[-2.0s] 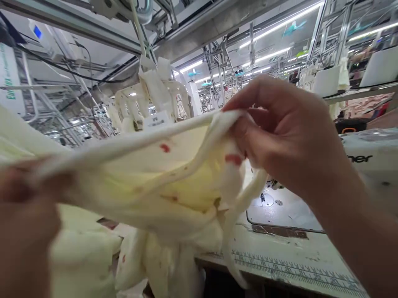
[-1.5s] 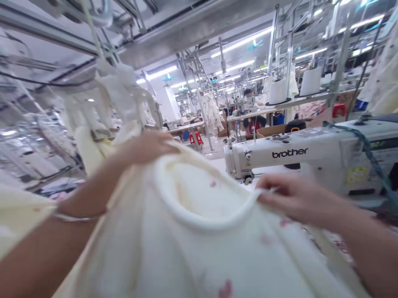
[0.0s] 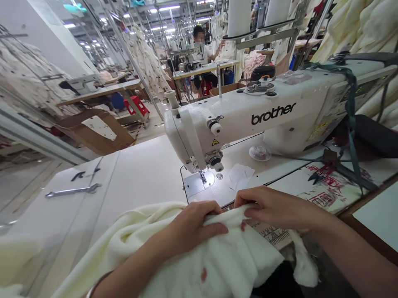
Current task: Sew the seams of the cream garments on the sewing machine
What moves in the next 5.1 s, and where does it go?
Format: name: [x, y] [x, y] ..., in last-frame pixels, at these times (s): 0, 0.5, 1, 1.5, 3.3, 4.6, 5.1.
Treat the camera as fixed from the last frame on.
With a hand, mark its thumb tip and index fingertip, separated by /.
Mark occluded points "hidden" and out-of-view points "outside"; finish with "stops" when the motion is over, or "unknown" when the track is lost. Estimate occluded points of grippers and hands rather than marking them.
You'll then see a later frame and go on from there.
cream garment with red print: [196, 257] [196, 256] [194, 260] [189, 255] [184, 229] outside [145, 226]
left hand: [228, 229]/[222, 225] [230, 225]/[225, 217] [227, 222]/[227, 218] [228, 224]/[228, 223] [201, 187]/[198, 191] [136, 165]/[132, 159] [215, 215]/[216, 212]
right hand: [251, 213]/[242, 218] [241, 212]/[241, 215] [245, 214]/[244, 216] [248, 218]/[232, 205] [205, 182]/[208, 181] [250, 263]/[250, 269] [237, 207]/[232, 208]

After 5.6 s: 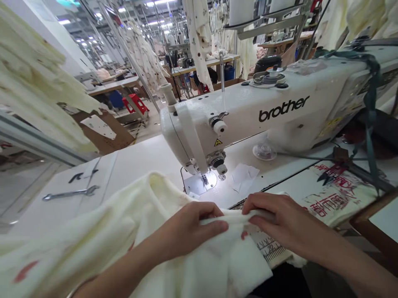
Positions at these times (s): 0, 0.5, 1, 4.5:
left hand: [229, 225]/[222, 234] [226, 238]/[219, 241] [228, 223]/[221, 231] [196, 182]/[189, 184]
right hand: [256, 219]/[246, 222] [254, 231]/[243, 229] [247, 224]/[251, 229] [214, 208]/[199, 202]

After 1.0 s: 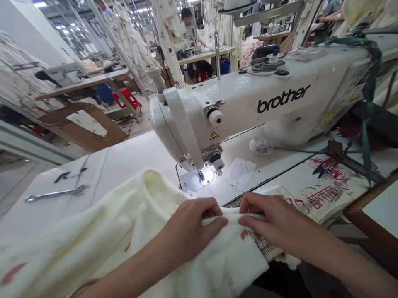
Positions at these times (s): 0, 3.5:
left hand: [225, 219]/[218, 228] [192, 178]/[185, 181]
right hand: [245, 219]/[249, 225] [210, 204]/[195, 199]

